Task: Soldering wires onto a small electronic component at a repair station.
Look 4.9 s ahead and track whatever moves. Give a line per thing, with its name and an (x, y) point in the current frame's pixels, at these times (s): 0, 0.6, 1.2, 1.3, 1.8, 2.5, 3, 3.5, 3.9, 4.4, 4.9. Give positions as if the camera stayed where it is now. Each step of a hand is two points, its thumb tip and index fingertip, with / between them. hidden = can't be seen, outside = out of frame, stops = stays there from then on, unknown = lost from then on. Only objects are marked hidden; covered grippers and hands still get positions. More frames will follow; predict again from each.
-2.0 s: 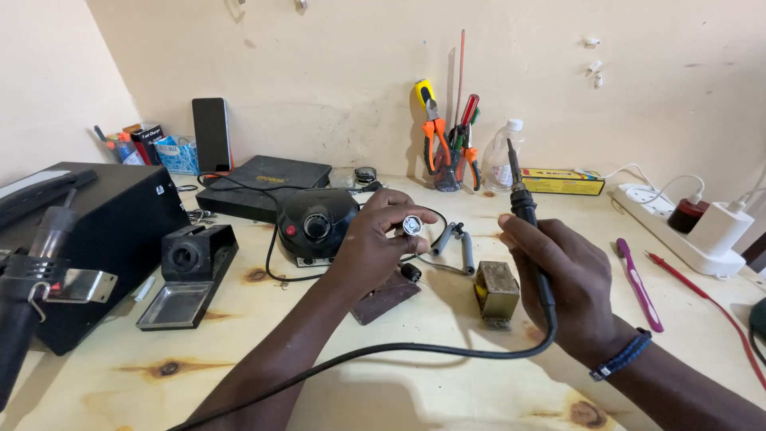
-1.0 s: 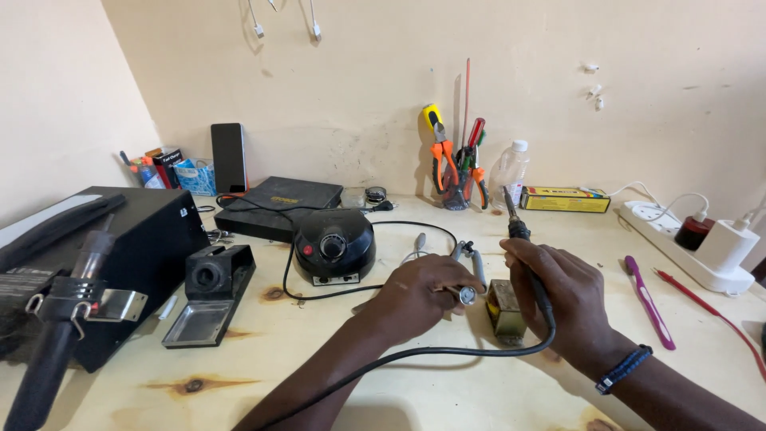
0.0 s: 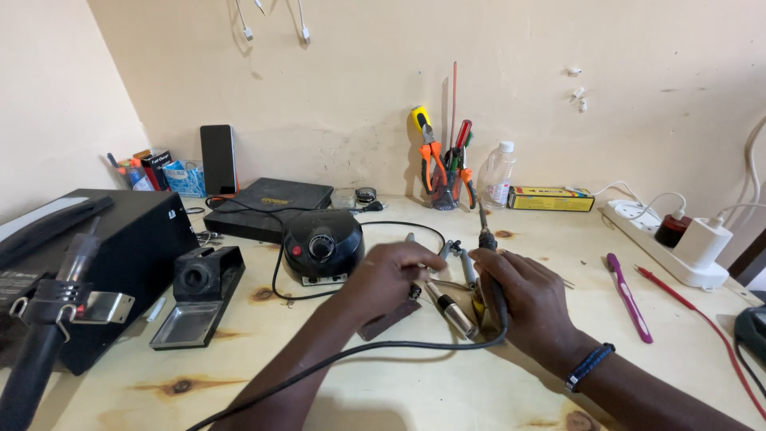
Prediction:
black soldering iron: (488, 253) (498, 246) (500, 246) (511, 241) (515, 235) (504, 243) (499, 239) (480, 250) (475, 253) (477, 248) (451, 266)
small black wired connector cap: (414, 291) (414, 289) (438, 245) (445, 245) (451, 258) (449, 261) (448, 276) (449, 286) (447, 286) (428, 270) (411, 254)
left hand: (426, 273)/(447, 264) (409, 292)/(422, 285) (424, 249)/(443, 238) (431, 250)/(447, 238) (434, 259)/(452, 242) (433, 257)/(463, 252) (438, 265)/(459, 268) (439, 273)/(456, 282) (439, 271)/(455, 282) (446, 275)/(452, 275) (416, 238)/(418, 251)
right hand: (482, 278)/(474, 260) (491, 260)/(482, 250) (488, 272)/(482, 257) (492, 269)/(492, 254) (492, 265)/(498, 244) (493, 271)/(486, 258) (486, 277)/(479, 255) (476, 289)/(466, 267) (475, 289)/(462, 272) (476, 285)/(464, 263) (460, 339)/(442, 276)

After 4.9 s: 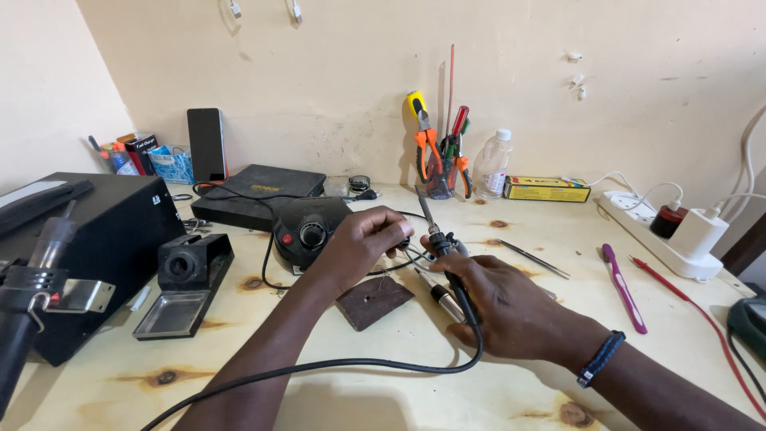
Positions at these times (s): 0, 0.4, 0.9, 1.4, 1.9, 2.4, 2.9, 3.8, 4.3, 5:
black soldering iron: (445, 256) (453, 241) (447, 248) (473, 233) (513, 237) (481, 248) (500, 247) stops
silver metal cylindrical handpiece: (446, 300) (446, 300) (446, 300) (436, 287) (433, 272) (449, 276) (465, 265) stops
small black wired connector cap: (403, 243) (407, 253) (411, 264) (414, 275) (411, 267) (417, 273) (409, 248) (424, 242) (414, 237) (397, 242)
left hand: (409, 227)/(411, 241) (417, 237)/(417, 248) (417, 255)/(416, 263) (419, 301)/(441, 279) (435, 290)/(440, 263) (449, 296)/(449, 274) (425, 262)/(416, 238) (444, 263)/(437, 219) (428, 247)/(441, 233) (406, 252)/(396, 235)
right hand: (453, 331)/(435, 267) (444, 311)/(442, 256) (447, 306)/(435, 260) (447, 295)/(452, 249) (486, 262)/(476, 243) (439, 293)/(441, 258) (449, 281)/(459, 254) stops

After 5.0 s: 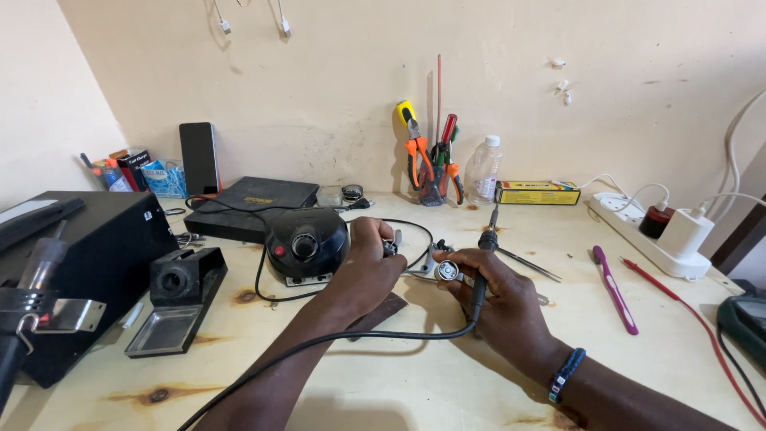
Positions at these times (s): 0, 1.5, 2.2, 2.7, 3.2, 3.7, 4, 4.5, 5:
black soldering iron: (486, 251) (482, 255) (489, 247) (491, 247) (506, 236) (499, 241) stops
silver metal cylindrical handpiece: (448, 272) (447, 278) (447, 267) (447, 266) (458, 254) (455, 261) (453, 263) stops
small black wired connector cap: (389, 249) (419, 268) (418, 266) (421, 250) (428, 251) (427, 260) stops
left hand: (398, 258)/(388, 243) (443, 276)/(439, 278) (445, 274)/(443, 268) (432, 261)/(442, 241) (444, 253)/(448, 247) (447, 263)/(448, 260) (450, 262)/(449, 264) (443, 259)/(442, 258) (444, 260)/(443, 259)
right hand: (443, 285)/(446, 260) (444, 289)/(448, 266) (447, 279)/(457, 261) (449, 278)/(458, 260) (460, 266)/(465, 245) (454, 274)/(462, 252) (453, 275)/(461, 256) (461, 268)/(460, 252) (459, 270)/(459, 254)

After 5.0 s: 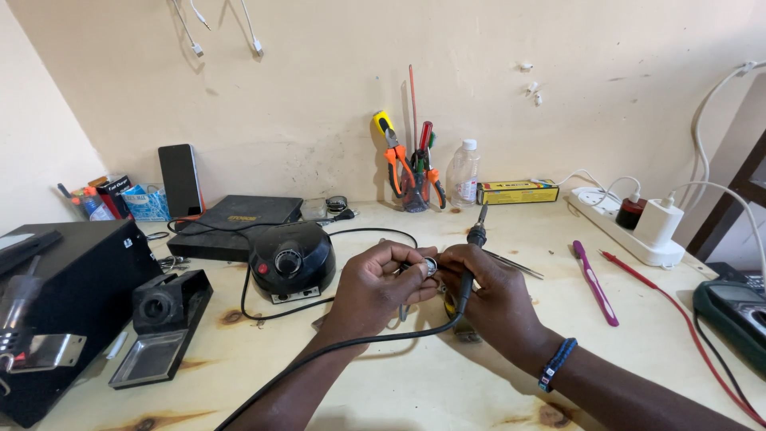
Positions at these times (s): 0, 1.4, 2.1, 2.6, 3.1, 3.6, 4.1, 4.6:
black soldering iron: (475, 245) (468, 270) (494, 253) (491, 272) (492, 269) (488, 268) (488, 255) (517, 225)
silver metal cylindrical handpiece: (429, 267) (410, 262) (410, 267) (414, 273) (418, 275) (417, 275) stops
small black wired connector cap: (405, 268) (386, 264) (387, 268) (392, 273) (396, 275) (395, 273) stops
left hand: (424, 267)/(424, 266) (407, 264)/(410, 263) (407, 274)/(412, 271) (410, 276)/(416, 271) (411, 279)/(418, 274) (411, 277)/(417, 270) (404, 271)/(408, 262) (406, 275)/(411, 262)
right hand: (440, 276)/(439, 260) (446, 279)/(455, 259) (481, 239)/(486, 250) (466, 262)/(478, 261) (467, 258)/(477, 259) (465, 258)/(472, 259) (462, 247)/(474, 238) (508, 220)/(503, 222)

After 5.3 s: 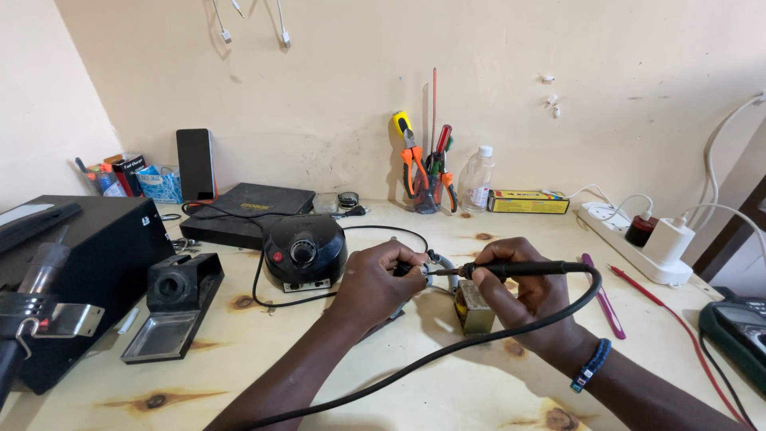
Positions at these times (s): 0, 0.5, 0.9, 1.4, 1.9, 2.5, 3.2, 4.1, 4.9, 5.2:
black soldering iron: (500, 271) (492, 276) (487, 280) (484, 285) (486, 287) (495, 277) (474, 250) (472, 252) (469, 242) (464, 244)
silver metal cylindrical handpiece: (424, 272) (426, 273) (425, 273) (425, 274) (425, 274) (425, 274) (424, 273) (424, 274) (442, 278) (442, 279)
small black wired connector cap: (402, 268) (402, 271) (402, 272) (403, 272) (402, 272) (401, 272) (402, 271) (402, 271) (417, 280) (418, 281)
left hand: (420, 274)/(425, 266) (420, 274)/(424, 269) (419, 274)/(424, 268) (420, 277)/(425, 268) (420, 277)/(426, 269) (421, 276)/(425, 268) (425, 275)/(426, 267) (424, 275)/(426, 269) (437, 284)/(436, 283) (438, 284)/(438, 284)
right hand: (479, 273)/(481, 263) (473, 279)/(474, 270) (469, 283)/(472, 270) (467, 285)/(471, 275) (466, 289)/(470, 276) (477, 277)/(483, 261) (467, 279)/(458, 257) (469, 278)/(458, 258) (442, 291)/(453, 243) (440, 290)/(447, 245)

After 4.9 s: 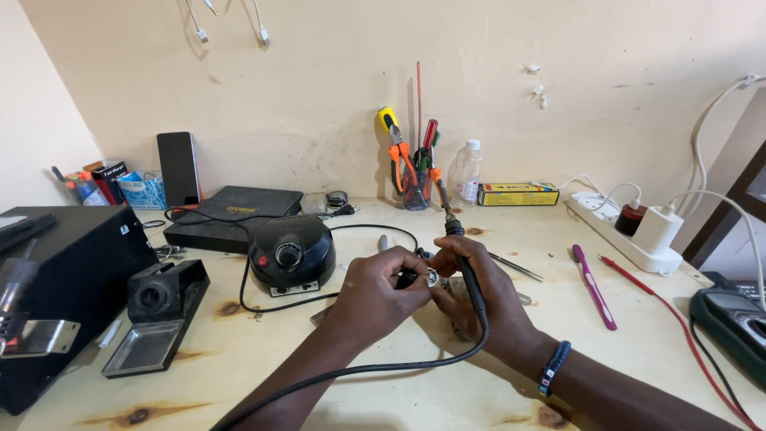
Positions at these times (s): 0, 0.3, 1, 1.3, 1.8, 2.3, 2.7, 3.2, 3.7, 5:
black soldering iron: (457, 239) (452, 242) (460, 241) (462, 242) (460, 243) (454, 246) (451, 247) (456, 247) (524, 216) (457, 271)
silver metal cylindrical handpiece: (431, 278) (431, 279) (435, 268) (434, 269) (432, 271) (427, 277) (428, 278) (424, 276) (420, 273) (406, 265)
small black wired connector cap: (406, 280) (407, 281) (411, 286) (410, 286) (409, 291) (405, 295) (406, 298) (403, 295) (400, 293) (388, 285)
left hand: (426, 284)/(426, 283) (427, 284)/(428, 284) (429, 262)/(434, 260) (425, 258)/(429, 264) (426, 269)/(424, 276) (420, 270)/(402, 277) (418, 281)/(406, 285) (422, 273)/(402, 281) (417, 274)/(410, 283) (402, 260)/(384, 271)
right hand: (432, 291)/(441, 241) (429, 290)/(435, 244) (430, 279)/(441, 251) (429, 279)/(442, 248) (428, 281)/(441, 251) (422, 287)/(434, 261) (423, 288)/(431, 262) (438, 281)/(436, 258) (527, 201)/(503, 197) (445, 283)/(452, 253)

